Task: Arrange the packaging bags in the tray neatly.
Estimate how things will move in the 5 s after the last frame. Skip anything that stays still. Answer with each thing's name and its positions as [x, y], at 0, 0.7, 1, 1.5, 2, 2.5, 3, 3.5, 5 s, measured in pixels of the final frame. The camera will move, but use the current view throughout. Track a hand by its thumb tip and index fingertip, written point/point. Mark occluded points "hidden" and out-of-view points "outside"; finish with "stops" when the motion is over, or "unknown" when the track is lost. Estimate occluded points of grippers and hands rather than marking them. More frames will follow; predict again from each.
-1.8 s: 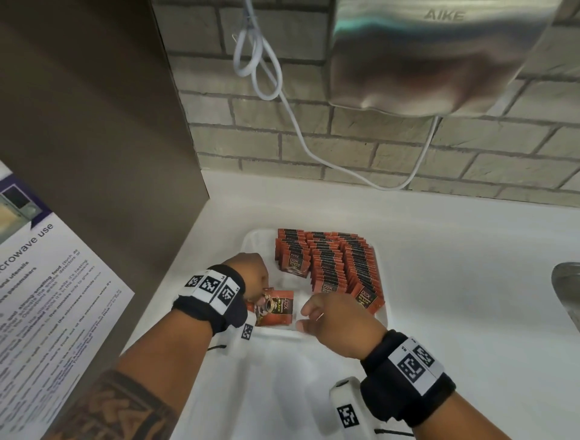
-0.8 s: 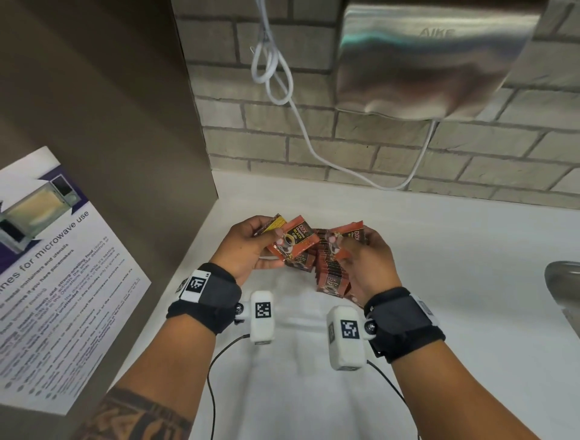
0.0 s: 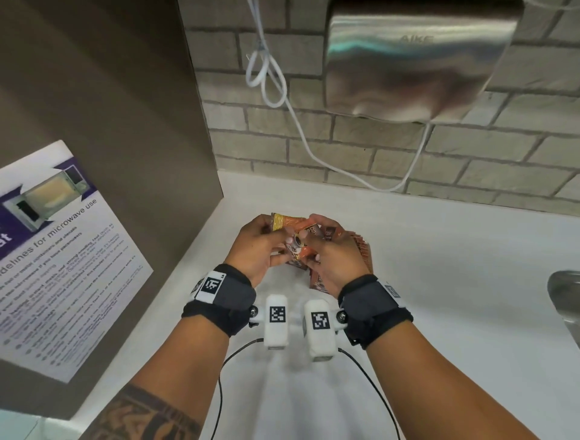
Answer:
small bunch of orange coffee sachets: [297, 236] [296, 235] [299, 245] [297, 259] [297, 250] [298, 256] [289, 245] [285, 232] [294, 259]
left hand: [291, 234]/[290, 227] [270, 240]/[280, 233] [292, 248]/[283, 232] [299, 277]/[315, 220] [306, 267]/[307, 223] [301, 272]/[316, 218] [288, 261]/[305, 219] [291, 227]/[301, 211] [291, 278]/[294, 273]
right hand: [303, 233]/[309, 218] [310, 210]/[292, 229] [289, 210]/[285, 223] [286, 247]/[280, 239] [285, 240]/[277, 236] [282, 246]/[276, 247] [289, 234]/[286, 236] [293, 230]/[298, 224] [302, 247]/[303, 254]

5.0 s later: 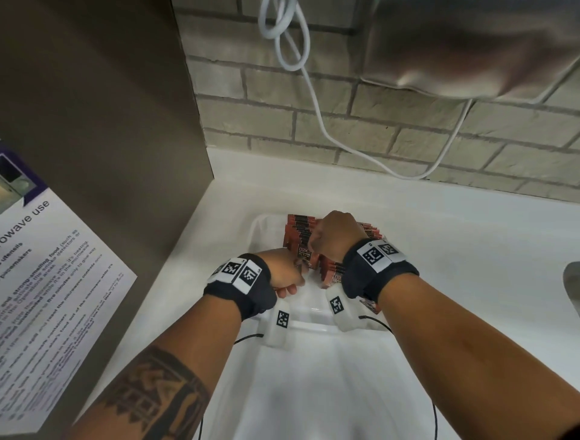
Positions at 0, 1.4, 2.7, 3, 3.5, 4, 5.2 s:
small bunch of orange coffee sachets: [304, 258] [289, 243] [304, 257] [305, 257] [307, 257] [296, 239] [307, 260]
left hand: [302, 280]/[304, 272] [303, 250]/[310, 243] [295, 286]/[295, 282] [303, 282]/[301, 278] [305, 284]/[305, 279] [299, 263]/[313, 247] [291, 281]/[298, 285]
right hand: [314, 244]/[314, 252] [302, 235]/[303, 231] [316, 242]/[313, 250] [315, 247]/[313, 252] [318, 243]/[309, 249] [307, 235]/[306, 232] [313, 244]/[312, 246]

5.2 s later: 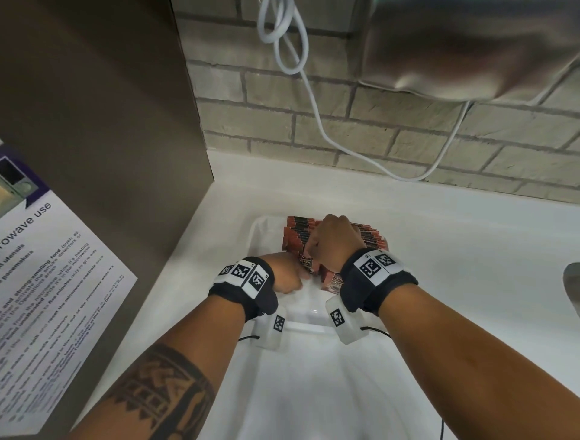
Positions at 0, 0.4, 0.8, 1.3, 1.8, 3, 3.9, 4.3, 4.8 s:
left hand: [291, 282]/[298, 286] [299, 283]/[301, 286] [303, 282]/[308, 284] [306, 286]/[298, 291] [309, 280]/[306, 283] stops
right hand: [312, 246]/[312, 248] [315, 251]/[311, 252] [316, 247]/[311, 252] [349, 237]/[346, 238] [335, 250]/[330, 255] [313, 253]/[321, 234] [314, 251]/[317, 243] [311, 250]/[314, 240] [324, 241]/[323, 239]

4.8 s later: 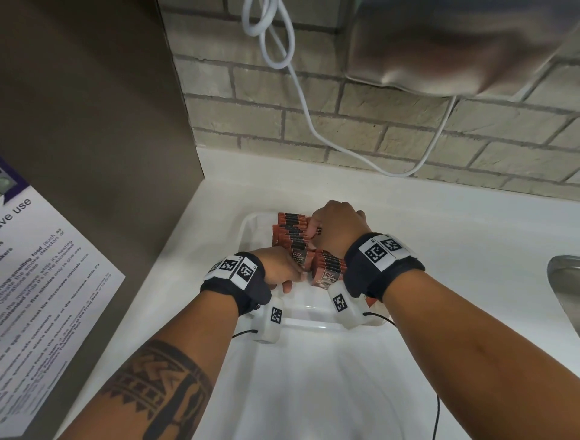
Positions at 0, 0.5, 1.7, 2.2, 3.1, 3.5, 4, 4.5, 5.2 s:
right hand: [315, 237]/[313, 234] [307, 244]/[308, 236] [307, 241]/[310, 236] [307, 242]/[309, 242] [305, 245]/[307, 241] [305, 245]/[308, 239] [310, 244]/[311, 240] stops

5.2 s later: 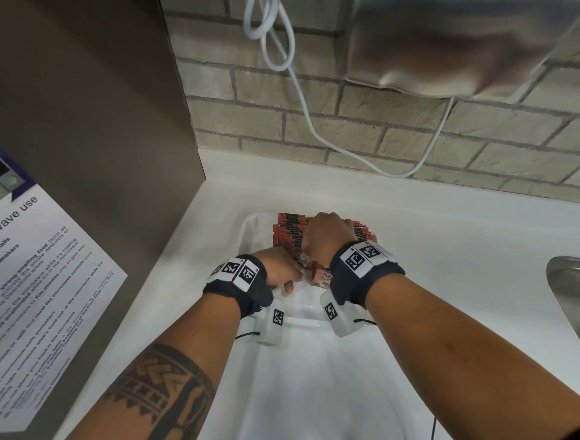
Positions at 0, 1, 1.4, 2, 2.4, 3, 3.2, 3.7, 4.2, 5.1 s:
right hand: [310, 244]/[312, 241] [319, 235]/[315, 237] [323, 241]/[320, 241] [312, 241]/[312, 242] [311, 238]/[310, 240] [333, 236]/[324, 245] [335, 240]/[326, 247] [310, 247]/[312, 242] [311, 248]/[315, 245] [310, 244]/[313, 239]

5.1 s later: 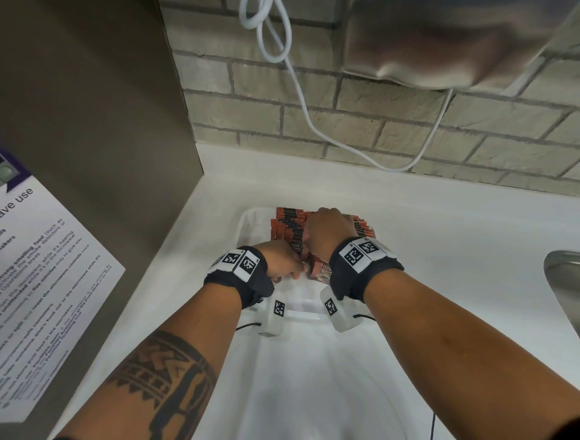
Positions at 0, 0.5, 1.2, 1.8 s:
left hand: [299, 268]/[299, 274] [296, 267]/[297, 271] [236, 228]/[237, 217] [233, 249]/[237, 235]
right hand: [308, 238]/[311, 234] [309, 238]/[309, 234] [391, 248]/[392, 245] [387, 268]/[381, 267]

